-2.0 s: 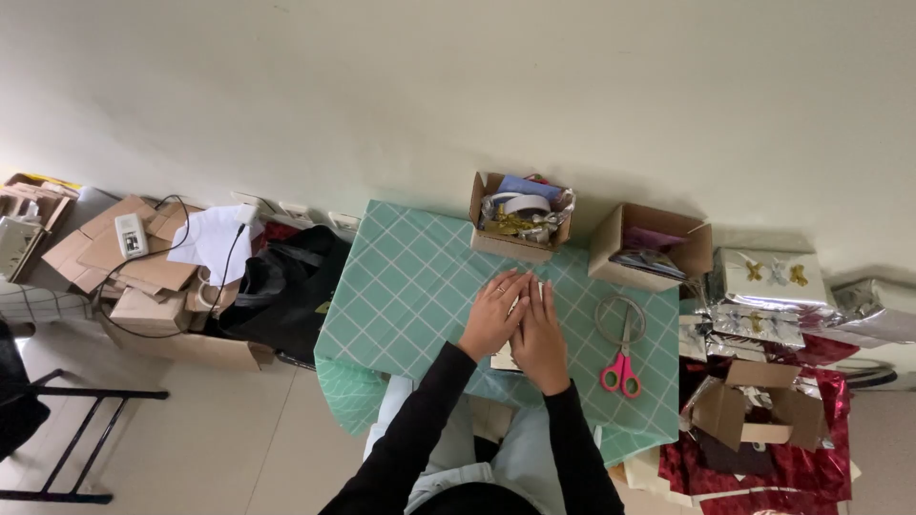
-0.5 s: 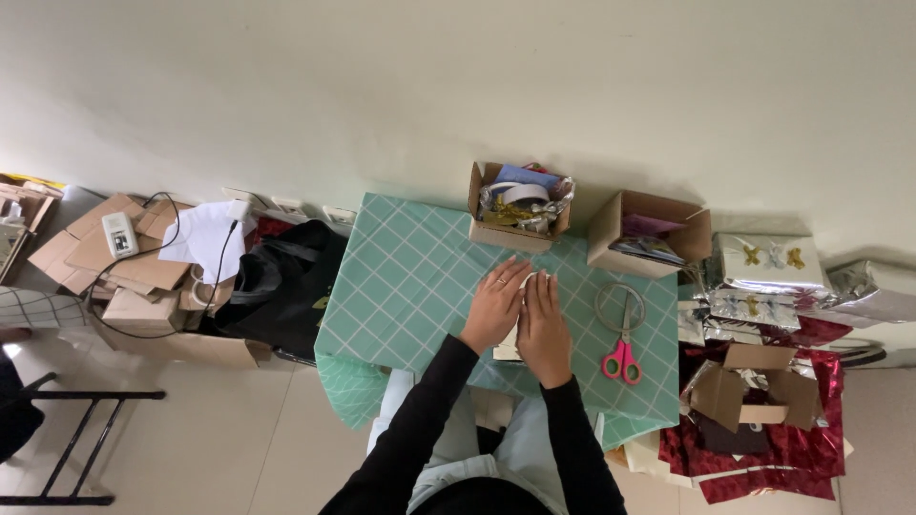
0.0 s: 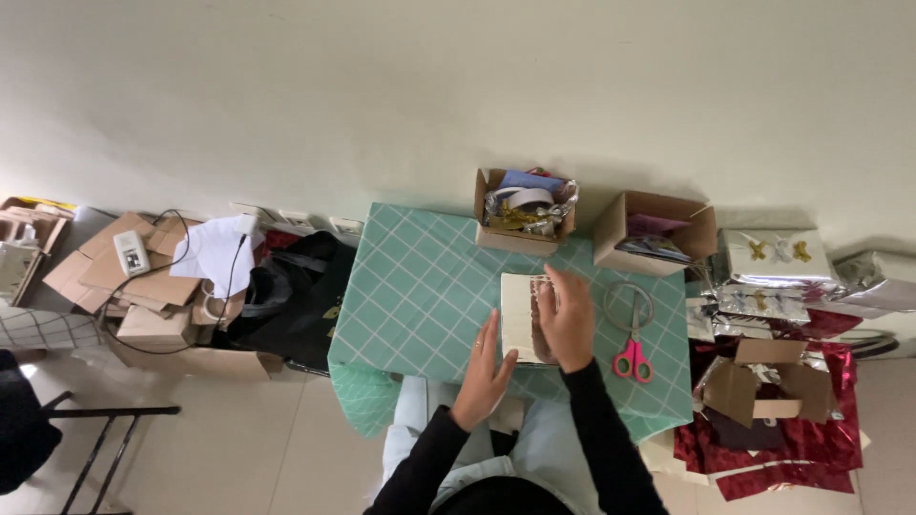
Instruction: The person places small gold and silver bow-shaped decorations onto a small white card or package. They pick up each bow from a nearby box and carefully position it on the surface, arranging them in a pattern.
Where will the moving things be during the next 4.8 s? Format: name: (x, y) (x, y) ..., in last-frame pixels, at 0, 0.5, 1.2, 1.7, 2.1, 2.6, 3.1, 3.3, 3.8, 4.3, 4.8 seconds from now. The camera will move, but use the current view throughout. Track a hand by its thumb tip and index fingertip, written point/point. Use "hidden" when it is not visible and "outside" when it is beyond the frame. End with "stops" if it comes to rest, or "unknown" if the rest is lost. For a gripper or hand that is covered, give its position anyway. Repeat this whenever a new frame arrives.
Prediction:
small gold bow: hidden hidden (530, 224) (542, 302) (542, 307) (539, 302) stops
left hand: (517, 353)/(499, 310) (479, 390)/(479, 359) (472, 370)/(478, 348) (515, 324)/(515, 304) (517, 333)/(516, 312) (529, 322)/(530, 302) (529, 316)/(528, 301) (531, 314)/(532, 298) (527, 313)/(535, 298) (522, 314)/(532, 297) (526, 315)/(525, 298)
right hand: (543, 287)/(546, 266) (508, 204)/(516, 212) (540, 230)/(542, 230) (547, 306)/(553, 297) (563, 302)/(555, 294) (549, 302)/(551, 296) (540, 297)/(543, 286) (532, 305)/(536, 292) (535, 302)/(537, 294) (550, 306)/(553, 281) (543, 303)/(544, 285)

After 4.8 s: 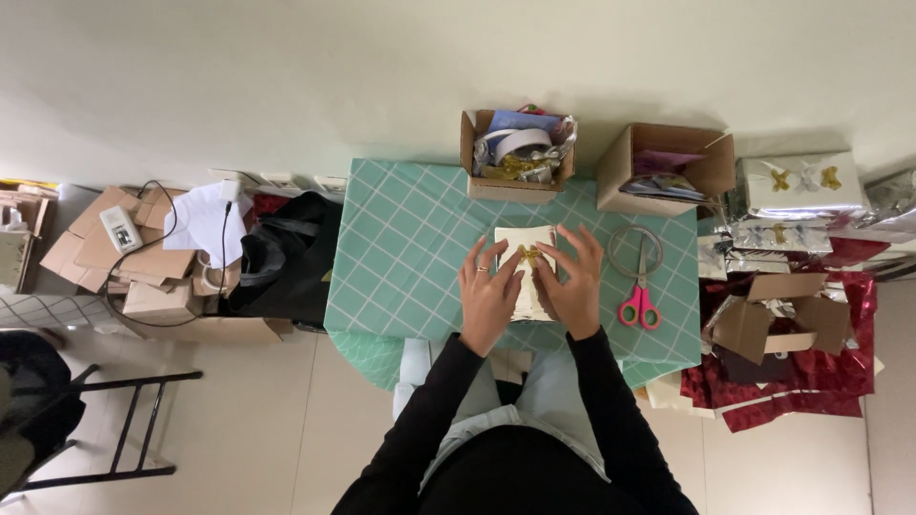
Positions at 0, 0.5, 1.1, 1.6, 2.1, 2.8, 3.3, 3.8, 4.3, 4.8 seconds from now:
right hand: (539, 257)/(540, 238) (539, 243)/(536, 230) (532, 249)/(529, 240) (534, 246)/(529, 238) (537, 247)/(538, 224) (533, 249)/(532, 239) (534, 247)/(532, 237) (541, 246)/(539, 236) (543, 186)/(531, 175) (502, 174)/(507, 177)

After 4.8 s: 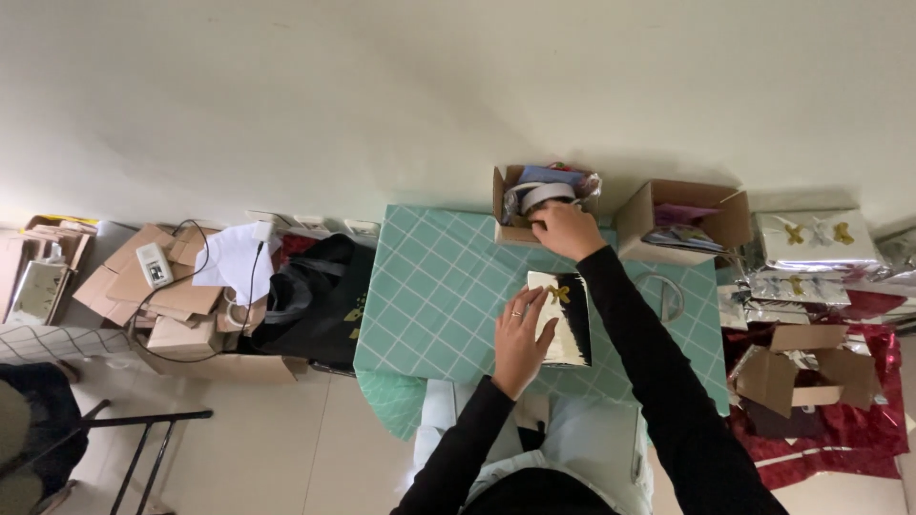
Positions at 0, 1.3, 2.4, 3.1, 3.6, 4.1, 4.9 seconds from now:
small gold bow: (558, 293) (558, 293) (560, 291) (541, 302) stops
small gold bow: hidden (574, 218) (581, 277) (563, 295) (570, 293) (574, 294) (578, 292)
left hand: (556, 320)/(550, 293) (556, 318)/(548, 293) (558, 318)/(548, 293) (556, 319)/(541, 291) (536, 310)/(539, 287) (546, 308)/(540, 290) (547, 306)/(539, 297)
right hand: (531, 222)/(534, 226) (570, 225)/(569, 198) (590, 273)/(586, 269) (566, 300)/(568, 287) (576, 296)/(578, 288) (577, 298)/(582, 285) (598, 306)/(598, 295)

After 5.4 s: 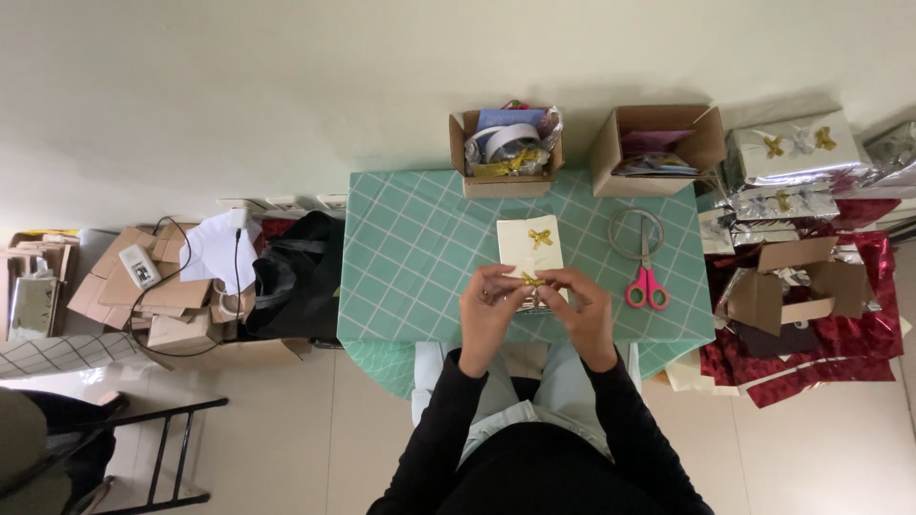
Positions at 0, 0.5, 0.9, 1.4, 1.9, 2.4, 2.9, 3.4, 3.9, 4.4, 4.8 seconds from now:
small gold bow: (531, 282) (538, 291) (549, 299) (549, 298) (543, 301) (538, 300) (536, 296) (531, 296) (534, 278) (522, 259) (517, 256)
left hand: (536, 289)/(516, 267) (535, 294)/(532, 280) (540, 304)/(528, 282) (541, 301)/(528, 289) (532, 299)/(535, 287) (535, 300)/(533, 289) (530, 297)/(521, 291) (524, 295)/(520, 294) (529, 282)/(518, 272) (514, 265)/(511, 256) (504, 263)/(504, 254)
right hand: (538, 287)/(539, 275) (541, 291)/(542, 281) (548, 296)/(547, 287) (552, 298)/(558, 270) (538, 304)/(555, 274) (539, 301)/(552, 279) (538, 298)/(549, 287) (530, 302)/(533, 288) (541, 280)/(546, 270) (580, 258)/(578, 252) (572, 179)/(569, 171)

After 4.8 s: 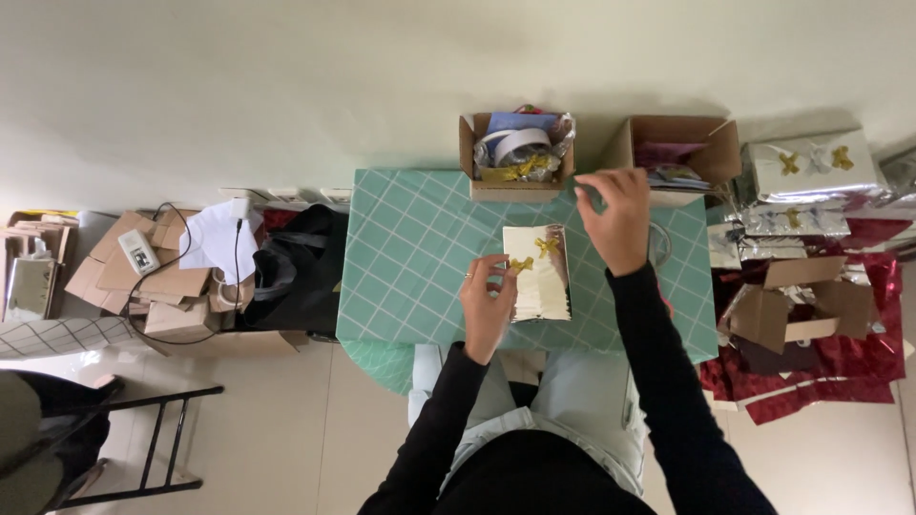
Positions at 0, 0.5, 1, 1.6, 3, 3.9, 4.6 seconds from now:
small gold bow: hidden hidden (573, 163) (600, 267) (544, 299) hidden hidden
small silver bow: hidden (551, 170) (576, 181) (616, 240) (549, 288) (548, 298) (565, 284)
left hand: (507, 272)/(508, 262) (501, 269)/(505, 259) (498, 264)/(502, 253) (511, 258)/(519, 242) (515, 295)/(524, 282) (544, 306)/(548, 297) (563, 296)/(561, 286)
right hand: (582, 189)/(579, 181) (554, 175)/(557, 167) (573, 185)/(586, 184) (608, 248)/(619, 246) (550, 304)/(556, 292) (568, 302)/(563, 289) (556, 299)/(569, 272)

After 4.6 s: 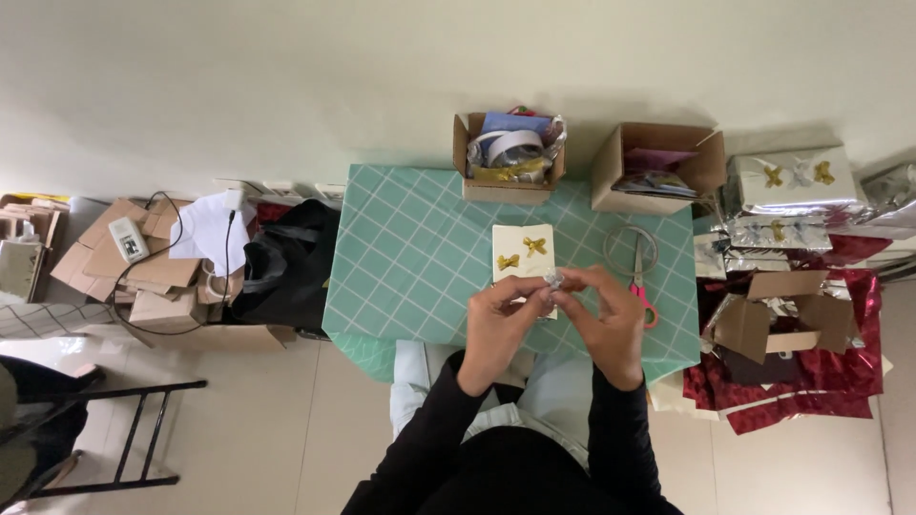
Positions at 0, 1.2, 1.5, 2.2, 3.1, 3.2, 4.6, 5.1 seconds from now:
small silver bow: (552, 280) (547, 285) (545, 285) (495, 244) (515, 239) stops
left hand: (550, 292)/(549, 282) (544, 293)/(544, 289) (541, 286)/(536, 287) (495, 252)/(492, 246) (513, 240)/(511, 235) stops
right hand: (544, 294)/(557, 269) (536, 301)/(546, 277) (543, 291)/(559, 256) (576, 253)/(578, 245) (540, 242)/(537, 235) stops

